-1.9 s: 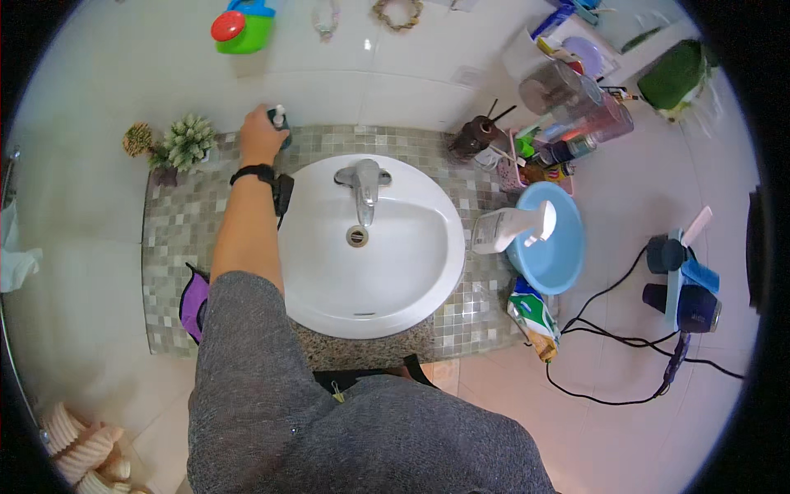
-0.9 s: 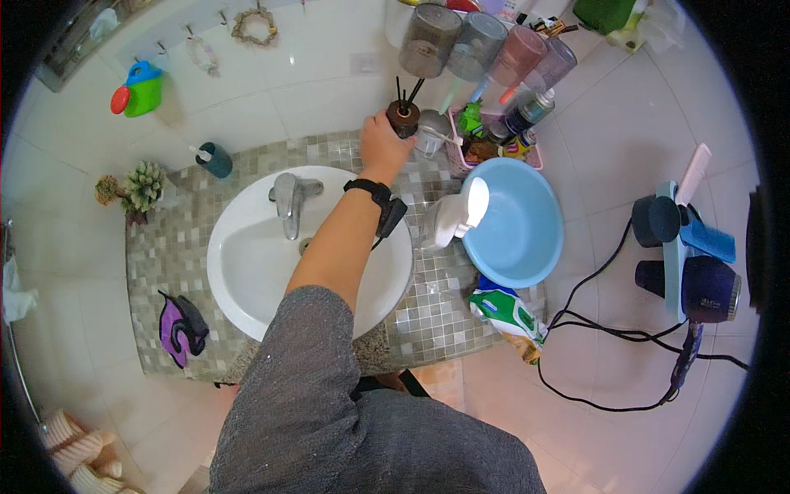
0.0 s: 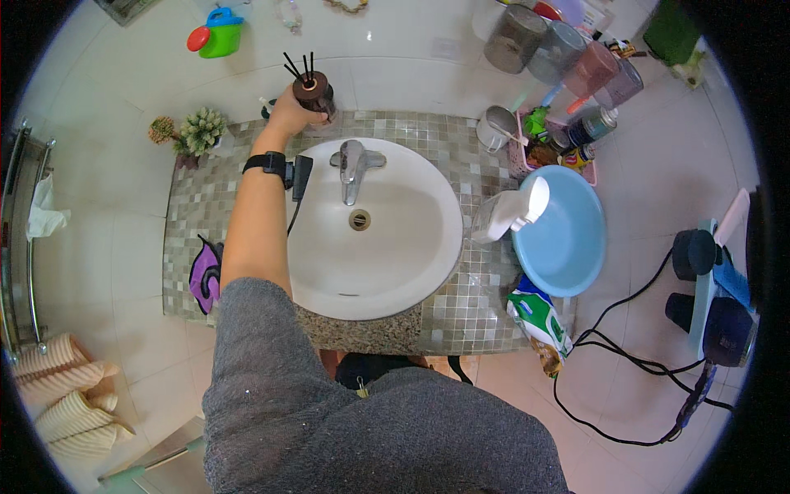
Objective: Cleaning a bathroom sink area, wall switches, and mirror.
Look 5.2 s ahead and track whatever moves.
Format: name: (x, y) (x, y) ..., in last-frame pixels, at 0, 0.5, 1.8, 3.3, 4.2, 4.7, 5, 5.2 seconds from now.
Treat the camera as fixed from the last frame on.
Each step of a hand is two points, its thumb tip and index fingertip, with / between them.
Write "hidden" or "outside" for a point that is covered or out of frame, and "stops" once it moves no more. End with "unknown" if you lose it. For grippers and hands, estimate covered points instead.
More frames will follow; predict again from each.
purple and gray cleaning cloth: (206, 275) (206, 275) (225, 258) (223, 229) (249, 140) (217, 175) (200, 242) (203, 241)
green artificial plant in white pot: (205, 131) (205, 131) (205, 131) (253, 141) stops
left hand: (327, 117)/(314, 88) (322, 125)/(301, 99) (238, 266)/(223, 245) (280, 172)/(257, 156) (274, 143)/(284, 127) (229, 159)/(229, 154) (211, 229)/(208, 216) (211, 185)/(201, 175)

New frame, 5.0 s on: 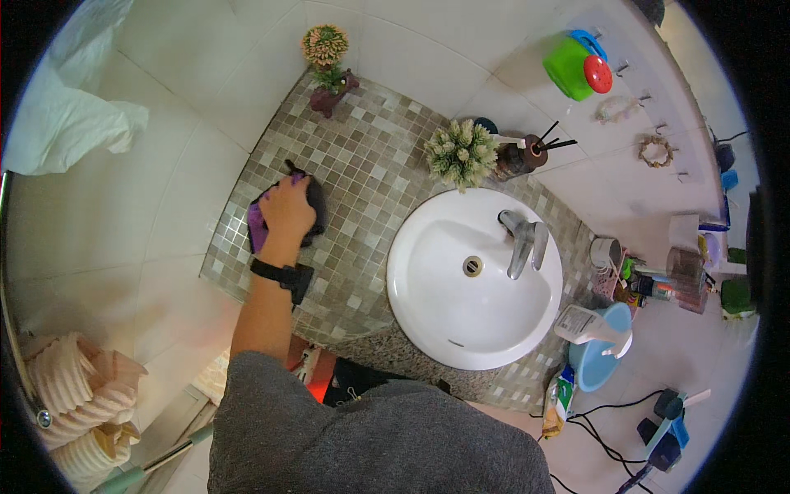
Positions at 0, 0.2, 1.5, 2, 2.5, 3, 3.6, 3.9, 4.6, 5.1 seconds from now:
purple and gray cleaning cloth: (284, 207) (287, 207) (279, 199) (355, 134) (346, 102) (304, 113) (263, 220) (338, 111) (356, 257) (282, 182)
left hand: (307, 198)/(308, 178) (330, 144)/(318, 122) (325, 212)/(301, 176) (374, 166)/(381, 132) (377, 113)/(378, 88) (325, 105)/(305, 100) (270, 219)/(246, 200) (354, 116)/(352, 96) (366, 277)/(376, 250) (298, 184)/(302, 168)

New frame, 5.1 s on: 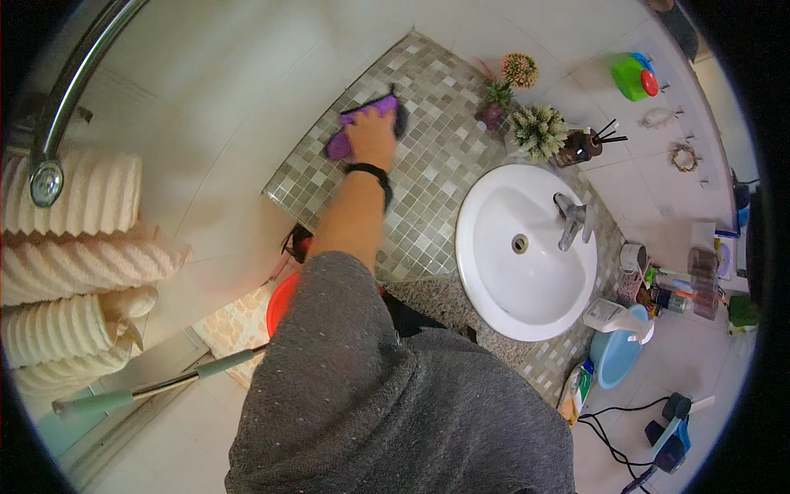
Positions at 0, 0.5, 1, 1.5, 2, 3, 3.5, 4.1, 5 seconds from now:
purple and gray cleaning cloth: (367, 125) (301, 172) (282, 191) (324, 137) (389, 253) (333, 193) stops
green artificial plant in white pot: (536, 133) (536, 133) (536, 133) (536, 133) (536, 133) (536, 133) (536, 133) (536, 133) (518, 126)
orange flower plant in purple vase: (505, 91) (505, 91) (505, 91) (505, 91) (505, 91) (496, 87) (418, 41) (425, 34) (430, 35)
left hand: (386, 127)/(391, 115) (317, 192)/(315, 166) (295, 209)/(300, 182) (348, 159)/(357, 131) (378, 273)/(404, 267) (483, 114)/(484, 101) (417, 70)/(416, 57) (423, 64)/(422, 47) (501, 147)/(494, 118)
right hand: (509, 374)/(497, 383) (514, 382)/(500, 385) (511, 367)/(504, 370) (515, 377)/(513, 379) (516, 369)/(503, 377) (496, 377)/(508, 383) (502, 374)/(513, 383) (498, 378)/(505, 381) (498, 372)/(512, 381)

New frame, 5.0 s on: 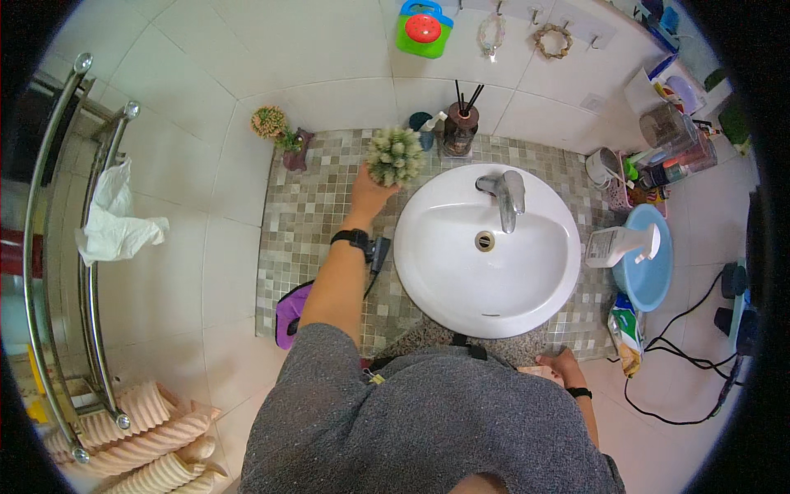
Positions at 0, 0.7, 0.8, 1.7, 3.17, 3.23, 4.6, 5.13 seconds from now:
purple and gray cleaning cloth: (293, 312) (293, 312) (293, 312) (293, 312) (293, 312) (293, 312) (308, 313) (390, 185)
green artificial plant in white pot: (394, 157) (352, 134) (351, 135) (343, 132) stops
green and blue toy watering can: (423, 30) (423, 30) (423, 30) (415, 30) (393, 233) (385, 231) (311, 235) (311, 235)
left hand: (399, 182)/(379, 161) (350, 161)/(334, 134) (350, 161)/(335, 135) (440, 51)/(392, 25) (383, 234)/(370, 214) (374, 229)/(363, 218) (328, 325)/(307, 300) (392, 184)/(367, 165)

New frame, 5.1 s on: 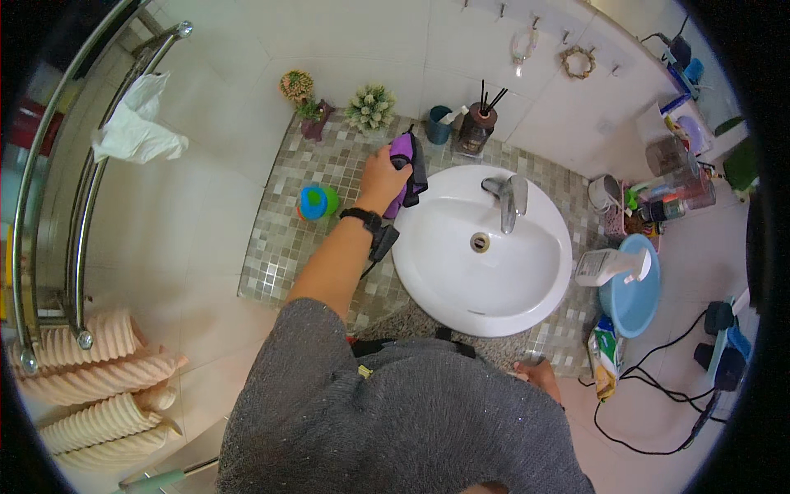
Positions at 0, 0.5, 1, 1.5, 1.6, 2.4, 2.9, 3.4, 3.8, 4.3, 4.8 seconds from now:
purple and gray cleaning cloth: (405, 168) (395, 147) (378, 194) (288, 313) (270, 324) (348, 227) (303, 291) (241, 282) (268, 256) stops
green and blue toy watering can: (317, 203) (317, 203) (317, 203) (317, 203) (317, 203) (317, 203) (317, 203) (317, 203) (324, 193) (451, 56) (472, 26)
left hand: (406, 168)/(386, 146) (422, 149)/(398, 124) (392, 217)/(387, 187) (316, 319)/(312, 293) (292, 331)/(286, 306) (378, 242)/(372, 211) (335, 303)/(328, 277) (270, 283)/(241, 266) (330, 208)/(307, 177) (465, 74)/(432, 35) (485, 45)/(452, 12)

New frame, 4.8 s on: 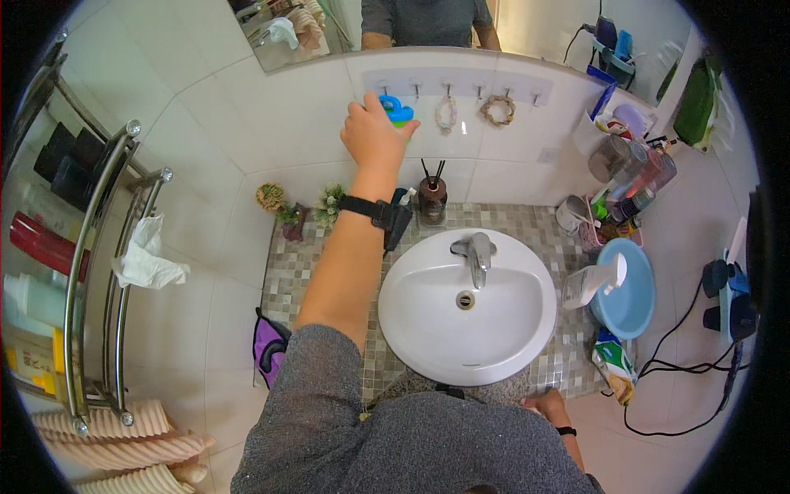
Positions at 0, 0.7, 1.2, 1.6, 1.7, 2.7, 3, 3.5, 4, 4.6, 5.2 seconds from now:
purple and gray cleaning cloth: (270, 351) (270, 351) (270, 351) (270, 351) (270, 351) (290, 306) (313, 290) (263, 323) (308, 415) (355, 446) (307, 373)
left hand: (411, 127)/(375, 106) (404, 142)/(375, 128) (402, 119)/(361, 124) (416, 130)/(369, 127) (418, 130)/(370, 127) (303, 311)/(284, 292) (332, 291)/(337, 273) (273, 324)/(264, 317) (306, 410)/(288, 395) (351, 442)/(327, 422) (312, 385)/(269, 375)
right hand: (521, 405)/(549, 395) (521, 405)/(550, 392) (521, 404)/(549, 393) (521, 404)/(549, 392) (521, 404)/(550, 392) (534, 400)/(537, 401) (530, 397)/(544, 398) (532, 397)/(557, 392) (529, 400)/(549, 394) (533, 395)/(540, 393) (523, 400)/(529, 399)

